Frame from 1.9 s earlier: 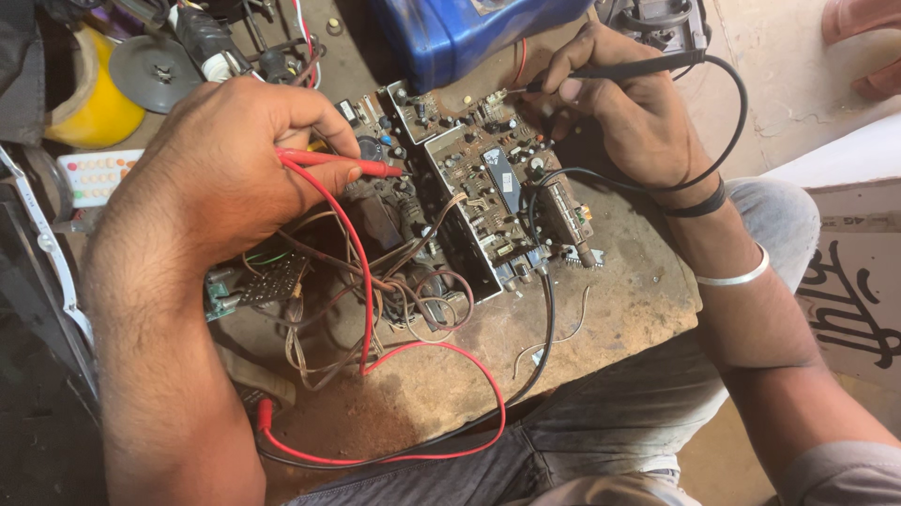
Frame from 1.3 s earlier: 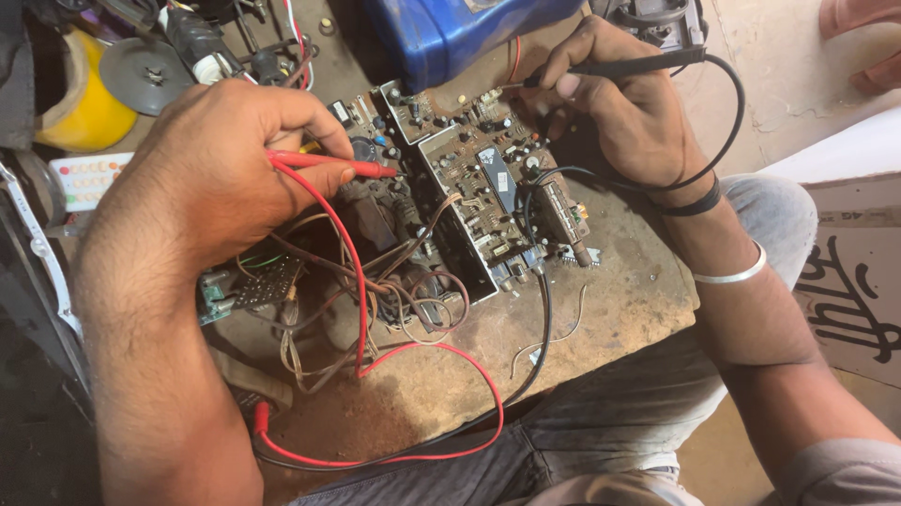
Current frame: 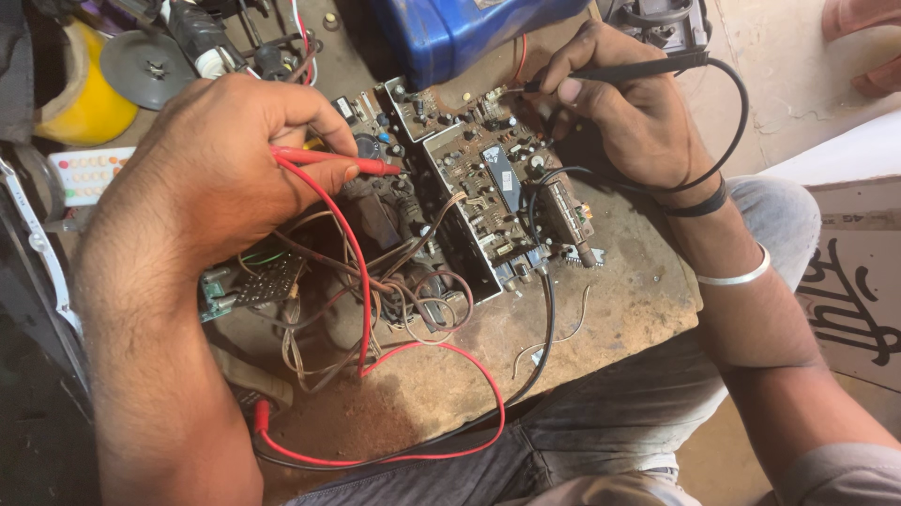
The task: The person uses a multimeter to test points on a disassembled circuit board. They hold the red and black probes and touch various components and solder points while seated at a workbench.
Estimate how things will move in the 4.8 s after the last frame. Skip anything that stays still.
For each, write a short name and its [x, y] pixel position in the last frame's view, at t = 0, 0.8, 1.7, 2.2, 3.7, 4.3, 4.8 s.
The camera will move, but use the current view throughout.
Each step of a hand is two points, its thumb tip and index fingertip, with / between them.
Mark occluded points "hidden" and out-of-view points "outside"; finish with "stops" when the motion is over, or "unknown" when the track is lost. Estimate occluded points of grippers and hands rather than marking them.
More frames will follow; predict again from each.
red multimeter probe: [338, 162] [341, 163] [347, 162] [349, 161] [338, 148] [359, 241] hidden
black multimeter probe: [619, 72] [618, 69] [616, 65] [614, 67] [617, 68] [606, 57] [603, 61]
left hand: [354, 173]/[340, 159] [351, 172]/[341, 158] [344, 161]/[338, 149] [352, 167]/[346, 148] [325, 147]/[310, 122] [321, 237]/[326, 213] [389, 364]/[384, 341]
right hand: [571, 87]/[555, 89] [580, 85]/[551, 72] [573, 69]/[532, 81] [575, 66]/[536, 78] [578, 67]/[536, 78] [571, 56]/[535, 80] [570, 61]/[534, 81]

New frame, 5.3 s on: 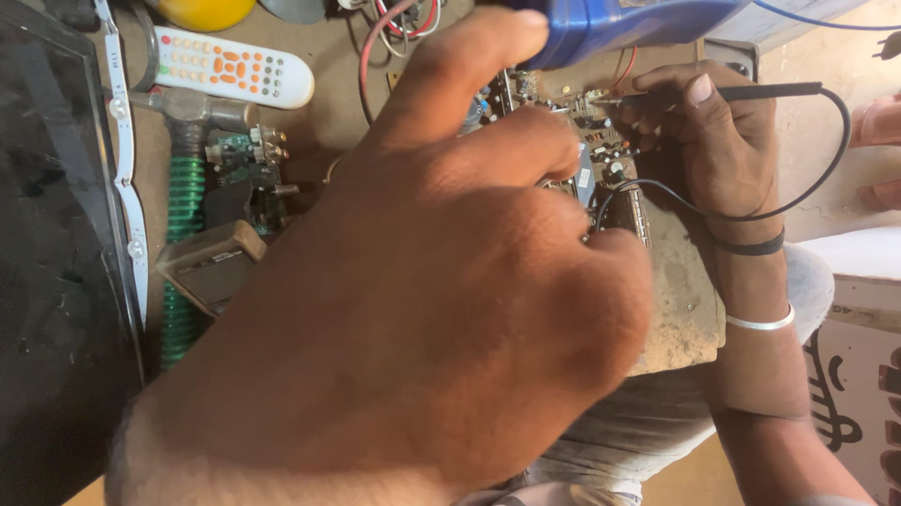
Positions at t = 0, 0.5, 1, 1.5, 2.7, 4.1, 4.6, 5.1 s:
red multimeter probe: hidden hidden hidden [621, 100] [643, 126] [628, 161] [579, 192] [571, 192]
left hand: [576, 324]/[500, 330] [575, 269]/[519, 286] [560, 179]/[595, 131] [585, 100]/[605, 96] [630, 172]/[613, 159] [632, 235]/[620, 214] [603, 302]/[585, 267] [587, 301]/[573, 278]

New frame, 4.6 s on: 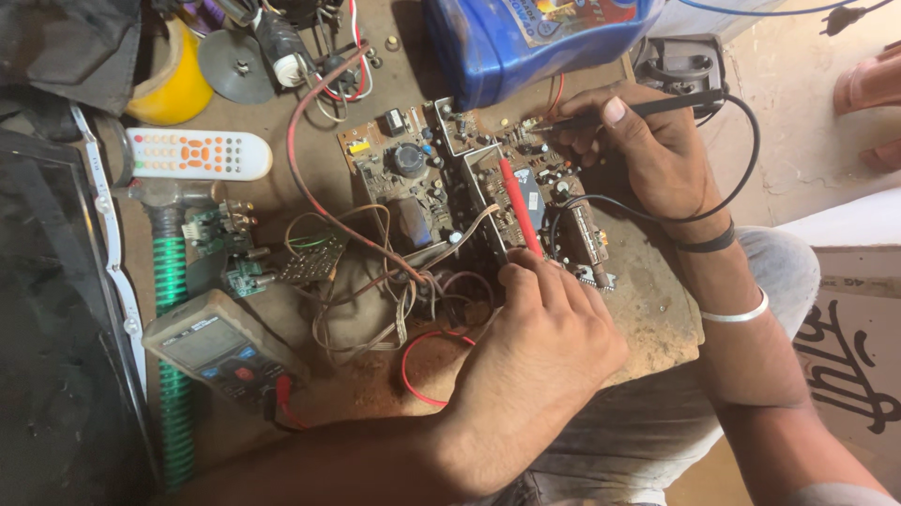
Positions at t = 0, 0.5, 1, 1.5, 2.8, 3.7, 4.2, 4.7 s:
red multimeter probe: [521, 212] [518, 212] [530, 207] [528, 202] [501, 212] [506, 213] stops
left hand: [561, 310]/[538, 279] [549, 311]/[533, 291] [555, 289]/[550, 250] [547, 279]/[536, 248] [502, 302]/[473, 282] stops
right hand: [614, 104]/[569, 115] [613, 103]/[569, 112] [615, 103]/[572, 112] [623, 101]/[576, 108] [620, 104]/[578, 103] [627, 96]/[611, 100] [621, 95]/[603, 107] [613, 101]/[597, 115]

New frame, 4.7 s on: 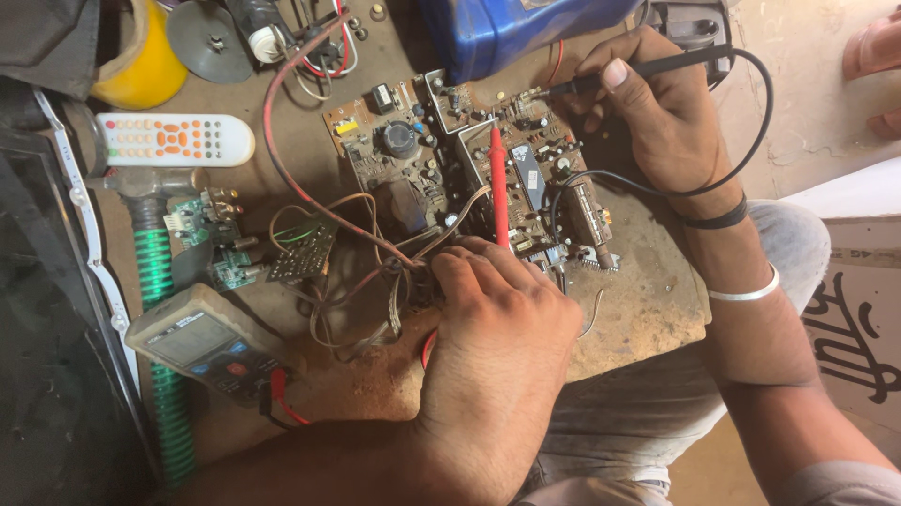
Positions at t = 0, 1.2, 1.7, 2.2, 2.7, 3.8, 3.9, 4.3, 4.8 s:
left hand: [490, 288]/[464, 259] [492, 290]/[465, 259] [494, 290]/[468, 254] [495, 291]/[469, 256] [501, 294]/[470, 255] stops
right hand: [610, 66]/[593, 83] [610, 62]/[589, 78] [609, 64]/[586, 71] [611, 60]/[587, 68] [609, 62]/[590, 74] [627, 52]/[597, 63] [629, 52]/[599, 62] [629, 55]/[599, 79] [629, 54]/[600, 74]

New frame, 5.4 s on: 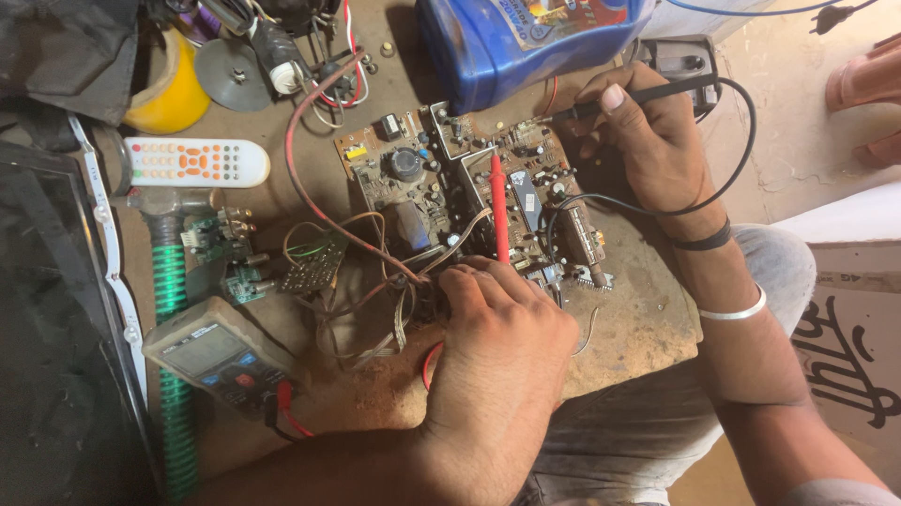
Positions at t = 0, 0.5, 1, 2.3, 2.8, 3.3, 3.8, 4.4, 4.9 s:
red multimeter probe: [500, 209] [500, 211] [499, 212] [444, 220] [483, 214] [485, 205] stops
black multimeter probe: [638, 96] [637, 101] [625, 110] [672, 94] [664, 93] [617, 102] [605, 105] [619, 103] [608, 116]
left hand: [506, 311]/[474, 273] [503, 309]/[473, 280] [503, 310]/[474, 277] [436, 276]/[434, 295] [498, 287]/[477, 276] [484, 306]/[457, 288] [488, 306]/[463, 281] [487, 315]/[455, 274] [489, 315]/[456, 279]
right hand: [610, 89]/[585, 101] [609, 95]/[586, 105] [598, 106]/[577, 121] [588, 101]/[550, 116] [594, 98]/[552, 116] [588, 95]/[564, 114] [587, 97]/[563, 110] [594, 94]/[572, 125] [574, 123]/[560, 143]

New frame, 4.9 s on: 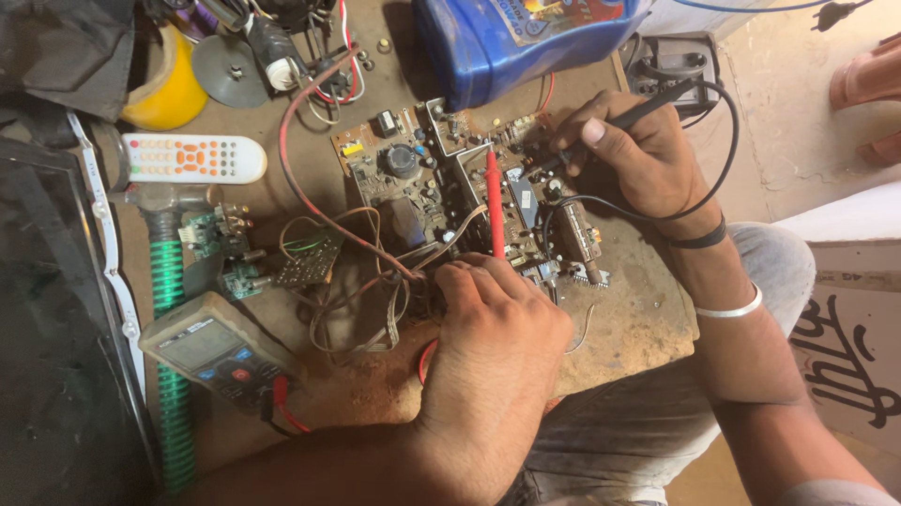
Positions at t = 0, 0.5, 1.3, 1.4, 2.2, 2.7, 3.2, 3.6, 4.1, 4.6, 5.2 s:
black multimeter probe: [622, 121] [617, 130] [662, 216] [667, 235] [666, 250] [625, 254] stops
small orange component: hidden hidden hidden hidden hidden hidden [523, 192] [515, 193] [511, 194] [508, 195] [503, 199]
left hand: [501, 317]/[468, 281] [507, 303]/[471, 274] [491, 291]/[476, 280] [495, 291]/[481, 288] [500, 293]/[480, 286] [503, 297]/[484, 278] [498, 302]/[478, 282] [495, 296]/[467, 284] [491, 298]/[468, 283] [497, 322]/[470, 305] [493, 309]/[469, 289]
right hand: [586, 126]/[571, 146] [583, 136]/[571, 155] [637, 228]/[624, 175] [641, 242]/[626, 192] [613, 256]/[604, 219] [648, 224]/[650, 213] [588, 142]/[581, 139] [532, 210]/[522, 177] [525, 204]/[509, 177] [520, 202]/[504, 175] [520, 207]/[505, 185]

